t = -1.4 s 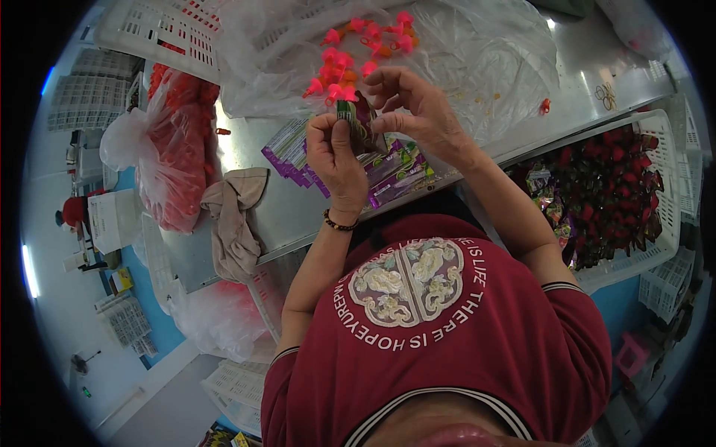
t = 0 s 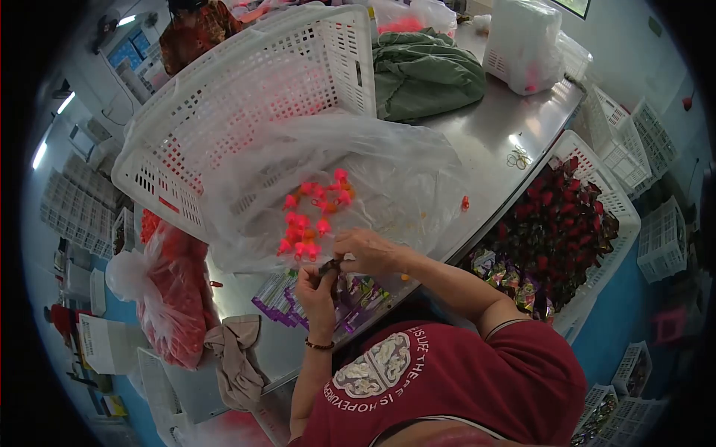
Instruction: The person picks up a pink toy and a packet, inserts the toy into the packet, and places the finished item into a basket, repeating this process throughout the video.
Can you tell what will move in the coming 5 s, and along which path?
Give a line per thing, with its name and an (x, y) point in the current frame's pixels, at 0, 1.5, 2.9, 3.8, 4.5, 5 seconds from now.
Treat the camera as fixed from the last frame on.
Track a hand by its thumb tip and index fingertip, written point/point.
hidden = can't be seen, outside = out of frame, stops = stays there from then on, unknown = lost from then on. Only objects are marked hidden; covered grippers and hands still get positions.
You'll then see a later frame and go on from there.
purple and green foil packet: (331, 274) (363, 227) (364, 258) (528, 239) (478, 263) hidden
left hand: (333, 268)/(324, 273) (321, 273)/(318, 272) (365, 267)/(368, 262) (417, 328)/(429, 312) (379, 366)/(385, 364) (288, 289)/(270, 278)
right hand: (343, 265)/(341, 260) (365, 228)/(367, 224) (370, 235)/(367, 237) (538, 232)/(535, 232) (485, 252)/(486, 249) (312, 252)/(303, 243)

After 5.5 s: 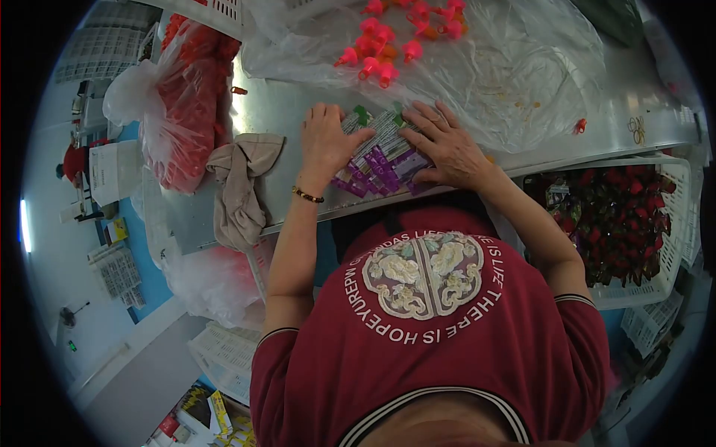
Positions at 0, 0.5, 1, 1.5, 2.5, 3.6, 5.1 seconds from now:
stack of purple and green packets: (378, 154) (392, 164) (399, 162) (393, 123) (374, 108) stops
left hand: (370, 134)/(339, 118) (394, 164)/(374, 137) (383, 170)/(367, 146) (372, 119)/(363, 85) (389, 150)/(370, 111) (382, 147)/(369, 108) unknown
right hand: (422, 176)/(403, 129) (416, 176)/(401, 131) (432, 155)/(427, 117) (440, 144)/(437, 118) (407, 115)/(405, 89) (411, 113)/(409, 86) (414, 106)/(411, 82)

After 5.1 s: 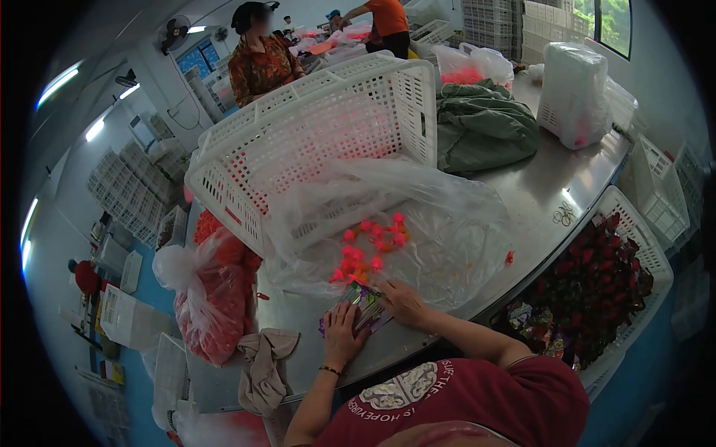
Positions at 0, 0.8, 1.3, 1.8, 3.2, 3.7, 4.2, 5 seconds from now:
pink and orange toy: (383, 245) hidden hidden (389, 256) (391, 273) (389, 274) (389, 277) (371, 289)
right hand: (381, 298)/(376, 284) (379, 256)/(377, 245) (387, 261)/(387, 254) (398, 257)/(397, 252) (404, 271)/(402, 266) (404, 271)/(400, 267) (402, 271)/(399, 265) (384, 296)/(384, 294)

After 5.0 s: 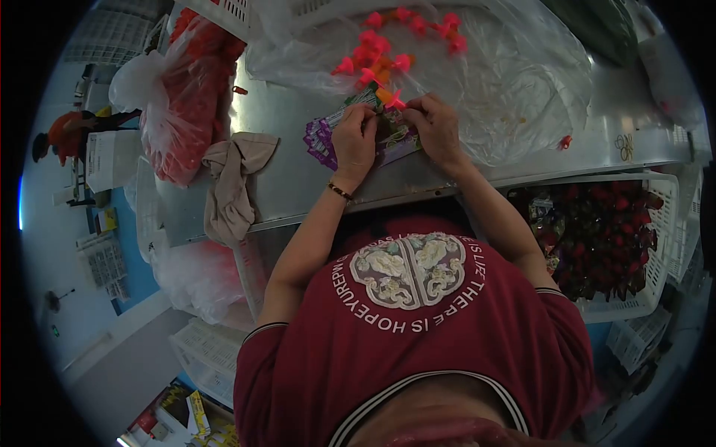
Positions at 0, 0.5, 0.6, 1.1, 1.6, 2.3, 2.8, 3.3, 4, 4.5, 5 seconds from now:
pink and orange toy: (390, 98) (387, 105) (389, 111) (393, 113) hidden hidden hidden hidden hidden hidden hidden
purple and green foil packet: (389, 126) (387, 127) (386, 129) (390, 132) (393, 126) (393, 116) (393, 113) (393, 114) (457, 137) (468, 93) (452, 151)
left hand: (375, 119)/(371, 116) (370, 115)/(367, 110) (369, 114)/(365, 110) (373, 117)/(370, 114) (385, 114)/(383, 112) (385, 95)/(380, 93) (384, 101)/(386, 102) (379, 104)/(378, 102) (339, 87)/(344, 82) (409, 99)/(402, 76) (421, 105)/(420, 106)
right hand: (405, 113)/(407, 110) (404, 118)/(406, 112) (405, 121)/(409, 115) (410, 120)/(414, 116) (400, 112)/(400, 110) (406, 107)/(399, 94) (416, 107)/(413, 96) (404, 105)/(400, 88) (465, 98)/(464, 90) (485, 92)/(480, 86) (461, 99)/(458, 84)

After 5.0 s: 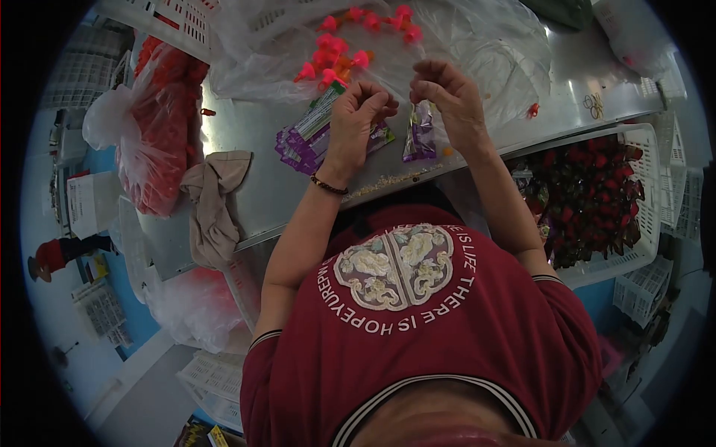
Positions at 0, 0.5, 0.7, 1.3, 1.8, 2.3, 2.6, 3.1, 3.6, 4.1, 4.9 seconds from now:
purple and green foil packet: (421, 132) (423, 130) (420, 130) (403, 109) (412, 112) (430, 129) (562, 184) (549, 250) hidden hidden hidden
pink and orange toy: (412, 34) (412, 34) (412, 34) (412, 34) (412, 34) (412, 34) (412, 34) (412, 34) (412, 34) (406, 45) (412, 90)
left hand: (384, 94)/(384, 95) (403, 118)/(401, 113) (409, 117)/(408, 109) (391, 109)/(389, 107) (396, 111)/(392, 108) (404, 113)/(402, 111) (395, 122)/(397, 120) (391, 124)/(396, 121) (344, 134)/(339, 121) (355, 132)/(350, 122) (341, 114)/(341, 109)
right hand: (421, 80)/(416, 67) (428, 112)/(431, 104) (425, 117)/(428, 102) (447, 99)/(444, 89) (427, 104)/(424, 100) (443, 111)/(442, 104) (572, 188)/(572, 185) (536, 261)/(538, 259) (504, 138)/(507, 140) (402, 48)/(404, 41) (426, 99)/(425, 89)

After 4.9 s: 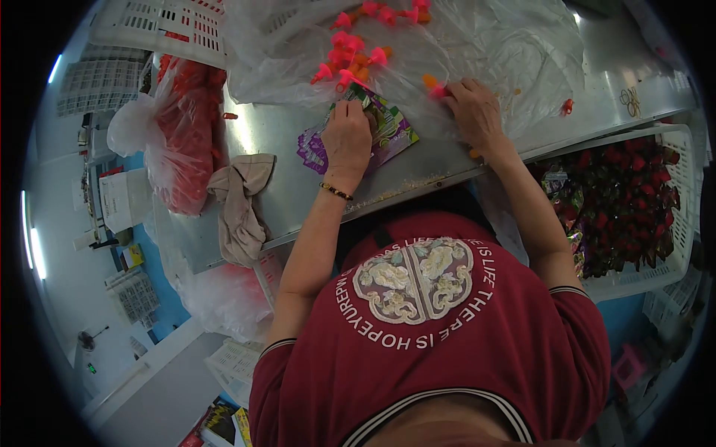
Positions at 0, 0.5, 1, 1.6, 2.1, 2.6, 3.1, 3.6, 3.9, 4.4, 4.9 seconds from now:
pink and orange toy: (434, 87) (369, 106) (376, 105) (381, 110) hidden hidden hidden hidden hidden hidden hidden
purple and green foil packet: (371, 121) (378, 129) (375, 128) (381, 130) (383, 128) (387, 129) (385, 130) (383, 122) (388, 121) (445, 126) (474, 153)
left hand: (359, 116)/(359, 111) (361, 115)/(359, 113) (357, 115)/(355, 115) (358, 116)/(355, 116) (365, 116)/(362, 113) (370, 113)/(368, 110) (377, 111)/(380, 113) (361, 107)/(361, 109) (364, 101)/(364, 101) (410, 110)/(407, 87) (469, 156)/(473, 157)
right hand: (449, 97)/(448, 86) (388, 116)/(385, 107) (391, 116)/(394, 107) (405, 110)/(396, 101) (396, 112)/(383, 90) (383, 110)/(373, 85) (399, 113)/(373, 83) (391, 101)/(385, 80) (396, 95)/(394, 84) (460, 86)/(466, 81) (488, 145)/(489, 131)

